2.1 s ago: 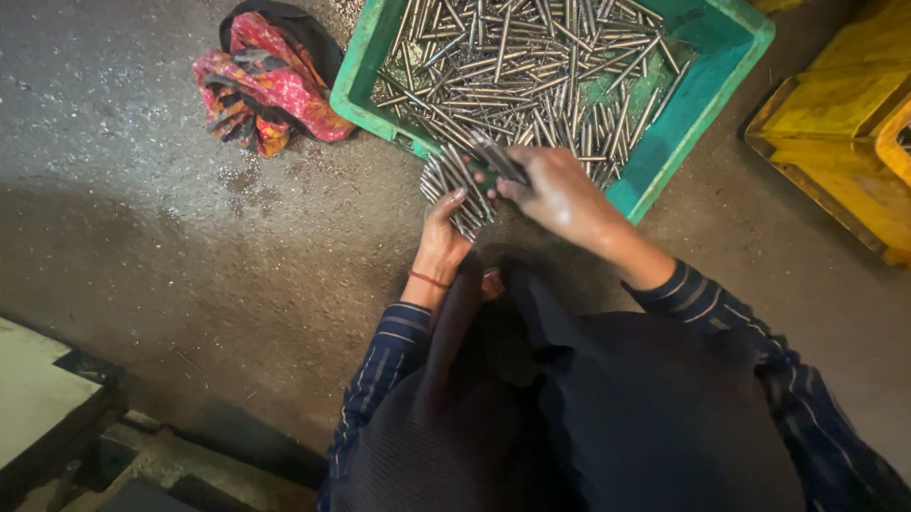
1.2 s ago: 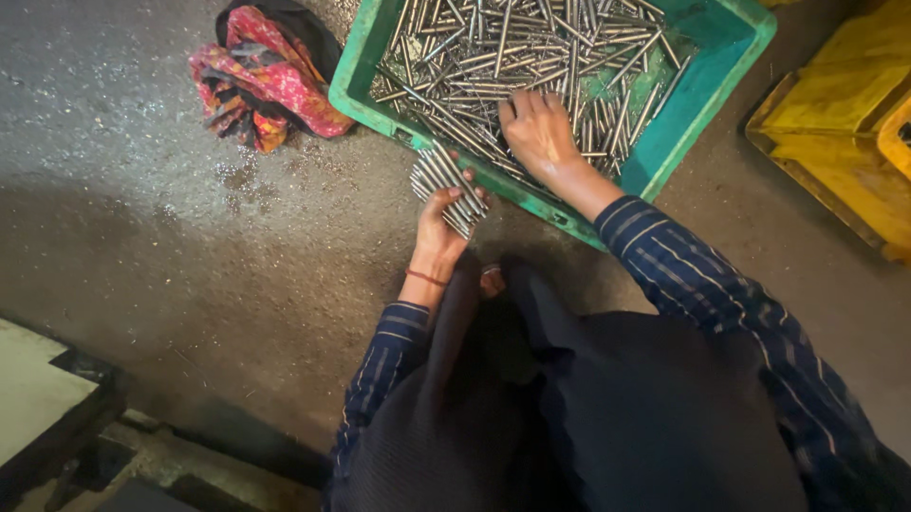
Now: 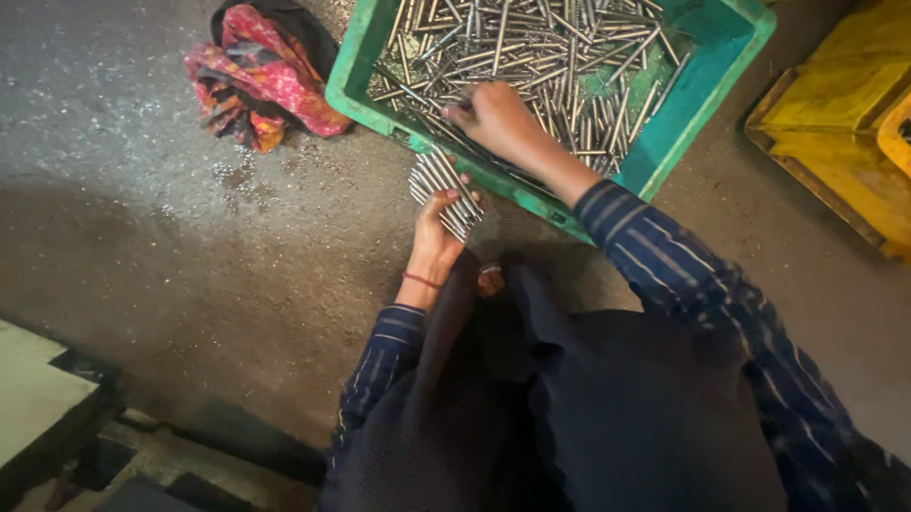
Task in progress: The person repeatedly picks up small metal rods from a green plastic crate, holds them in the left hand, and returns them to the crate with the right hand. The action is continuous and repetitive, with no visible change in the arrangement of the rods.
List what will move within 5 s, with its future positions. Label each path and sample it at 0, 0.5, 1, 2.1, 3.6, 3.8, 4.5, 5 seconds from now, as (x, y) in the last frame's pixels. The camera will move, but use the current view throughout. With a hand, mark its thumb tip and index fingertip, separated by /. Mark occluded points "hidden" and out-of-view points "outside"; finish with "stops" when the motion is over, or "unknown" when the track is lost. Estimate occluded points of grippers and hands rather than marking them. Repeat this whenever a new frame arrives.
bundle of metal rods: (446, 193) (439, 198) (439, 205) (433, 215) (422, 215) (426, 214) (420, 221) (422, 222)
handful of metal rods: hidden hidden (456, 65) (430, 61) (505, 26) (502, 27) (472, 40) (509, 35)
left hand: (456, 195)/(452, 161) (449, 200)/(445, 168) (446, 207)/(444, 175) (440, 216)/(435, 186) (429, 214)/(420, 186) (432, 213)/(423, 182) (426, 217)/(418, 190) (425, 220)/(418, 194)
right hand: (446, 113)/(465, 120) (458, 129)/(474, 117) (425, 72)/(441, 75) (404, 74)/(416, 64) outside outside/(482, 2) (465, 67)/(471, 46) outside/(494, 13)

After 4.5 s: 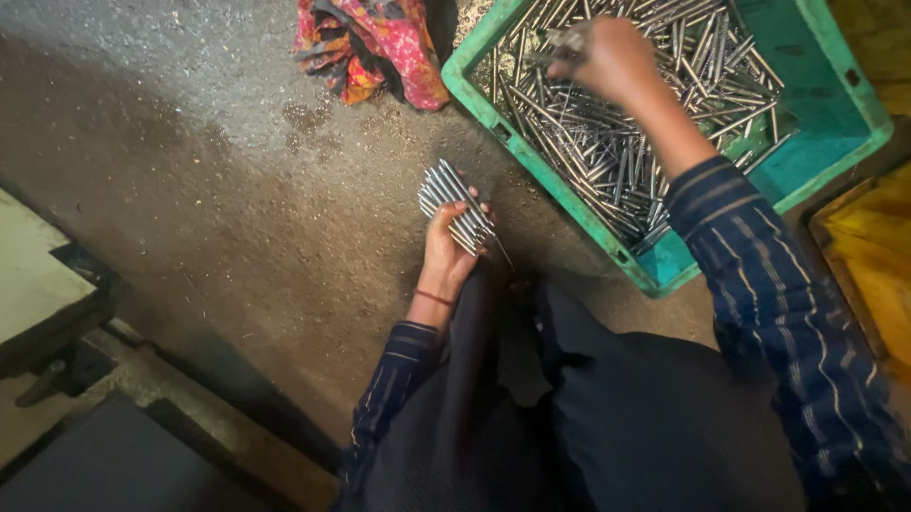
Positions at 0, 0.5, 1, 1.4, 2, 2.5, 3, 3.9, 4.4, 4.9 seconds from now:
bundle of metal rods: (455, 208) (456, 209) (454, 212) (450, 216) (458, 202) (497, 177) (539, 141) (842, 251) hidden hidden
handful of metal rods: (565, 46) (609, 55) (580, 52) (557, 49) (609, 157) (553, 193) hidden hidden hidden hidden
left hand: (464, 206)/(461, 176) (462, 209)/(460, 180) (460, 212)/(458, 184) (455, 217)/(455, 189) (467, 206)/(465, 173) (511, 194)/(518, 173) (547, 182)/(508, 137) (564, 206)/(569, 166) (574, 215)/(583, 199) (562, 164)/(571, 158)
right hand: (549, 71)/(560, 51) (614, 4)/(602, 29) (529, 72)/(534, 82) (561, 66)/(543, 35) (605, 135)/(603, 132) (564, 150)/(549, 160) (551, 146)/(541, 137) outside/(898, 225) outside (894, 221)/outside

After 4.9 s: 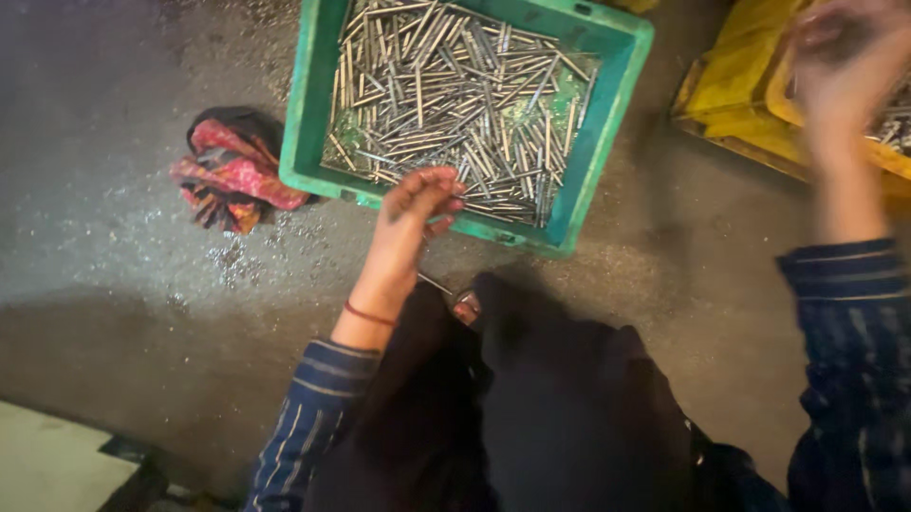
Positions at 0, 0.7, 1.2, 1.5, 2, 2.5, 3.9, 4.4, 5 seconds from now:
bundle of metal rods: hidden hidden (452, 238) (449, 224) (445, 216) (446, 219) (441, 216) (444, 218) (450, 218)
left hand: (441, 188)/(450, 178) (409, 198)/(417, 189) (444, 203)/(455, 198) (433, 199)/(446, 188) (431, 191)/(439, 181) (433, 197)/(440, 187) (438, 197)/(437, 186) (426, 197)/(436, 189) (428, 195)/(441, 189)
right hand: (787, 69)/(804, 15) (531, 115)/(526, 106) (502, 164)/(500, 156) (509, 147)/(516, 142) (491, 167)/(508, 158) (509, 159)/(523, 159) (509, 157)/(521, 157) (506, 163)/(501, 173) (531, 165)/(543, 160)

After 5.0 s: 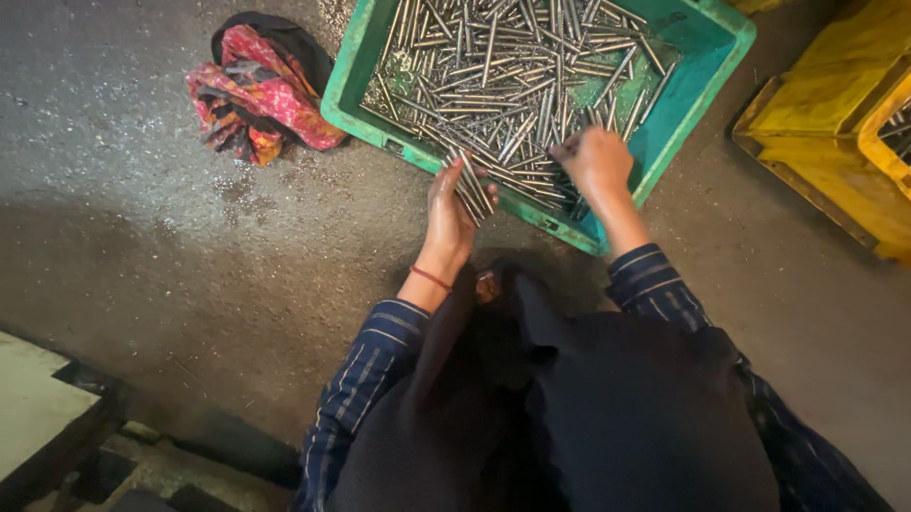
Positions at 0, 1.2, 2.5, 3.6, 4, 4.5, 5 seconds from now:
bundle of metal rods: (471, 189) (473, 193) (476, 194) (473, 199) (470, 201) (469, 199) (463, 207)
left hand: (455, 161)/(467, 157) (461, 166)/(477, 164) (482, 177)/(485, 163) (485, 185)/(483, 171) (485, 182)/(480, 177) (469, 181)/(476, 172) (479, 188)/(468, 182)
right hand: (557, 150)/(570, 147) (554, 140)/(580, 137) (543, 183)/(544, 168) (539, 168)/(529, 164) (561, 164)/(587, 159) (516, 199)/(520, 194) (619, 61)/(632, 69)

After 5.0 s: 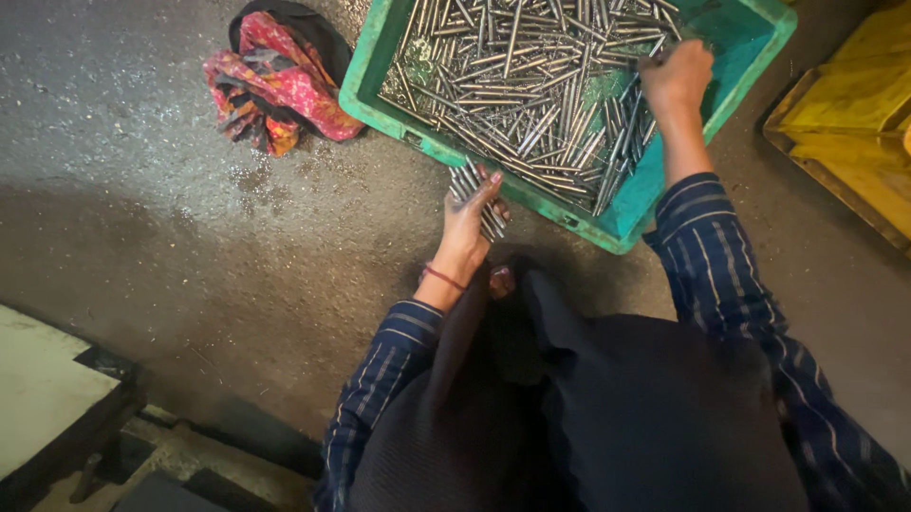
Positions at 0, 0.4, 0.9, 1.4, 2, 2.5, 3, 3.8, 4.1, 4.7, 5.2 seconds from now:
bundle of metal rods: (478, 199) (481, 199) (482, 199) (487, 201) (483, 192) (473, 183) (467, 184) (461, 182) (455, 184) stops
left hand: (495, 180)/(483, 174) (479, 174)/(484, 166) (505, 182)/(492, 170) (512, 192)/(500, 178) (506, 179)/(495, 157) (491, 167)/(479, 154) (484, 166)/(473, 155) (463, 162)/(463, 150) (463, 163)/(456, 150) (451, 157)/(455, 148) (460, 159)/(456, 144)
right hand: (644, 50)/(657, 58) (539, 159)/(538, 152) (620, 116)/(638, 116) (604, 146)/(626, 133) (543, 134)/(550, 130) (546, 137)/(541, 128) (628, 119)/(634, 115) (520, 145)/(511, 141) (531, 159)/(537, 153) (505, 167)/(517, 172) (520, 147)/(529, 144)

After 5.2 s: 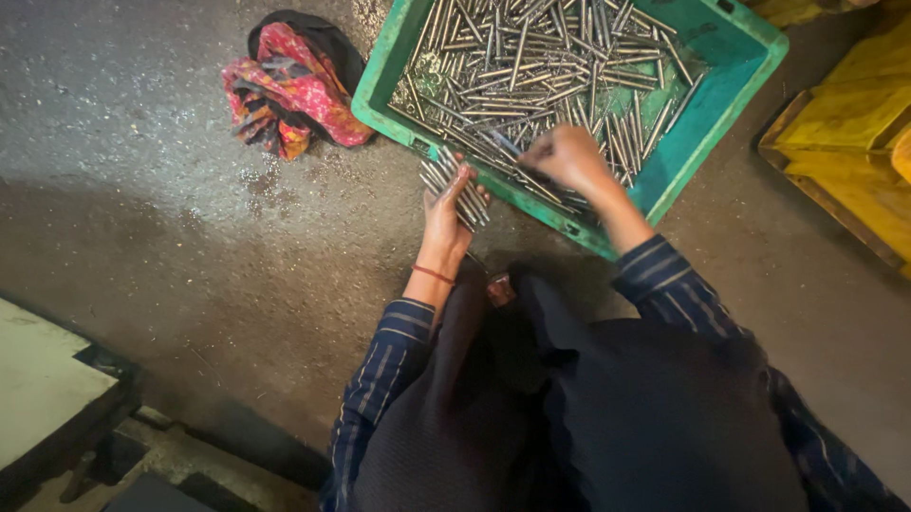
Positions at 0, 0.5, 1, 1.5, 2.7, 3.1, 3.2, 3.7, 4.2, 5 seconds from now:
bundle of metal rods: (454, 189) (461, 195) (458, 193) (468, 191) (458, 192) (462, 190) (463, 190) (470, 193) (466, 191) (473, 197)
left hand: (464, 169)/(460, 155) (478, 180)/(471, 159) (473, 178)/(468, 161) (465, 178)/(478, 150) (475, 185)/(460, 153) (463, 178)/(464, 149) (471, 182)/(464, 151) (487, 192)/(475, 157) (474, 185)/(468, 154) (490, 196)/(480, 162)
right hand: (522, 160)/(531, 158) (530, 176)/(543, 176) (543, 189)/(551, 180) (537, 167)/(527, 170) (557, 181)/(561, 173) (521, 169)/(519, 163) (515, 171)/(511, 164) (559, 187)/(561, 180) (520, 182)/(513, 172) (609, 151)/(634, 150)

